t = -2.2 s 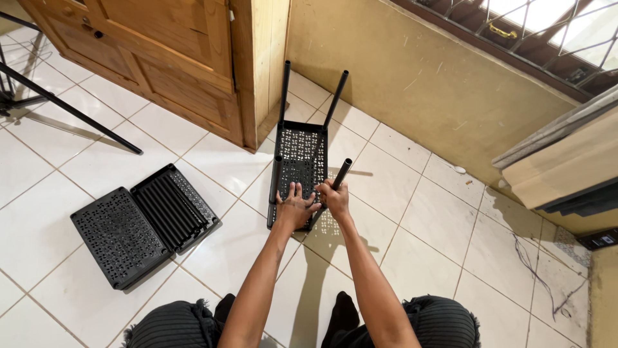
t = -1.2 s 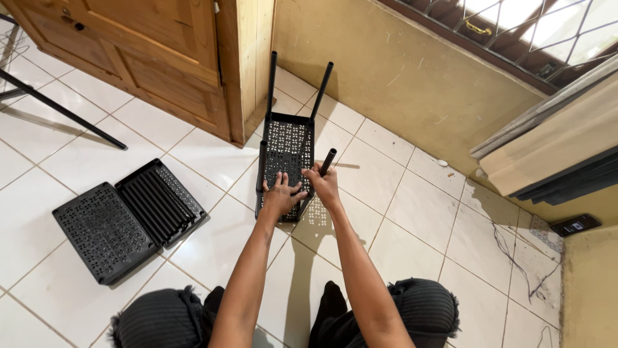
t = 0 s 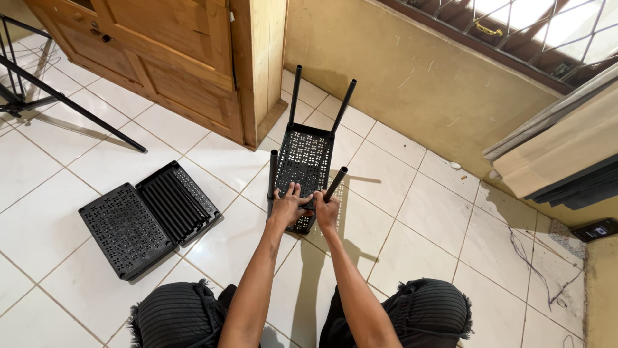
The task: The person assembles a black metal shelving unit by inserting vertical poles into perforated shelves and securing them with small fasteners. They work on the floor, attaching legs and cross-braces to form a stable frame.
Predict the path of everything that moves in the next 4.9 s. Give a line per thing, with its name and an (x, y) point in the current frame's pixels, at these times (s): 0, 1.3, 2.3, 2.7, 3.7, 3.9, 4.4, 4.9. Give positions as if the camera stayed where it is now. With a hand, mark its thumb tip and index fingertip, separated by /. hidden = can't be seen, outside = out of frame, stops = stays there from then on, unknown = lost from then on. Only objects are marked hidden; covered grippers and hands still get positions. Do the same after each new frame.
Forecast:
black metal pole: (333, 187) (338, 182) (339, 181) (335, 183) (338, 185) (339, 184) (344, 181) (339, 179)
left hand: (312, 214)/(313, 197) (315, 209)/(316, 194) (316, 211)/(316, 195) (314, 211)/(316, 194) (317, 204)/(317, 195) (317, 205)/(318, 197) (306, 183)/(292, 193) (288, 176)/(289, 162)
right hand: (317, 191)/(316, 203) (326, 179)/(321, 196) (320, 184)/(326, 198) (321, 185)/(320, 192) (329, 175)/(325, 182) (329, 173)/(326, 185) (338, 170)/(353, 167) (294, 195)/(296, 183)

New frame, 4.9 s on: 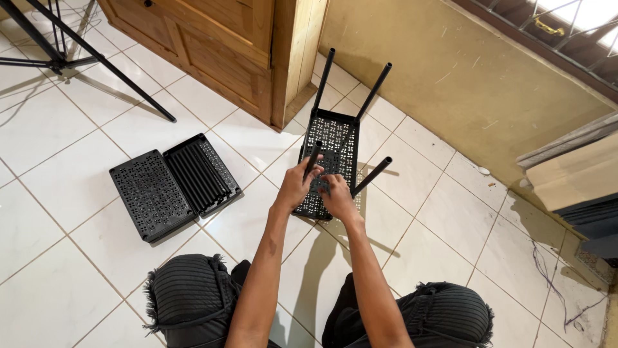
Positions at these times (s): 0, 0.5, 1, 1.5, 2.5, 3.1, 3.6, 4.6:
left hand: (318, 169)/(320, 155) (330, 166)/(313, 180) (329, 181)/(315, 185) (315, 174)/(321, 164) (335, 168)/(316, 180) (331, 180)/(318, 182) (314, 183)/(316, 177) (335, 171)/(319, 176)
right hand: (320, 188)/(323, 176) (320, 198)/(323, 196) (317, 197)/(331, 200) (318, 193)/(327, 194) (326, 197)/(324, 192) (322, 194)/(324, 189) (317, 191)/(328, 195) (326, 197)/(329, 193)

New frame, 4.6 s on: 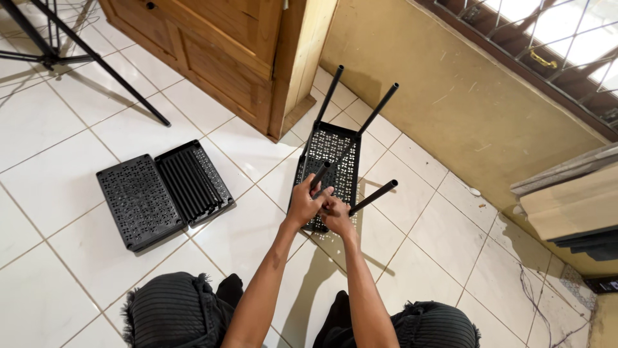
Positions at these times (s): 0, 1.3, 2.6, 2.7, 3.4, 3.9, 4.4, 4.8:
left hand: (332, 188)/(315, 192) (327, 183)/(316, 194) (323, 198)/(310, 205) (322, 202)/(312, 206) (317, 194)/(308, 202) (325, 201)/(316, 201) (319, 198)/(306, 203) (326, 203)/(316, 197)

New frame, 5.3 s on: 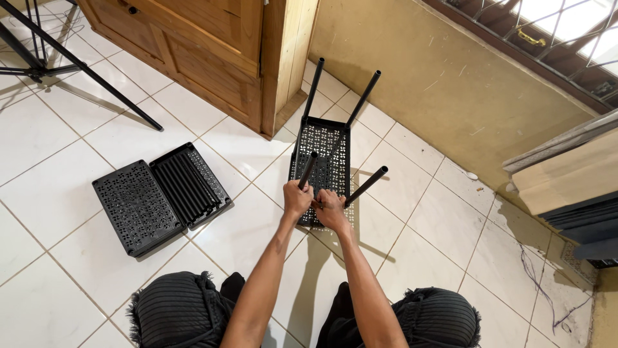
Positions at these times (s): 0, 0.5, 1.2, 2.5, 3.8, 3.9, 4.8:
left hand: (310, 186)/(303, 194) (317, 191)/(307, 190) (310, 193)/(303, 190) (313, 189)/(302, 188) (312, 192)/(304, 190) (313, 193)/(303, 190) (303, 192)/(299, 182)

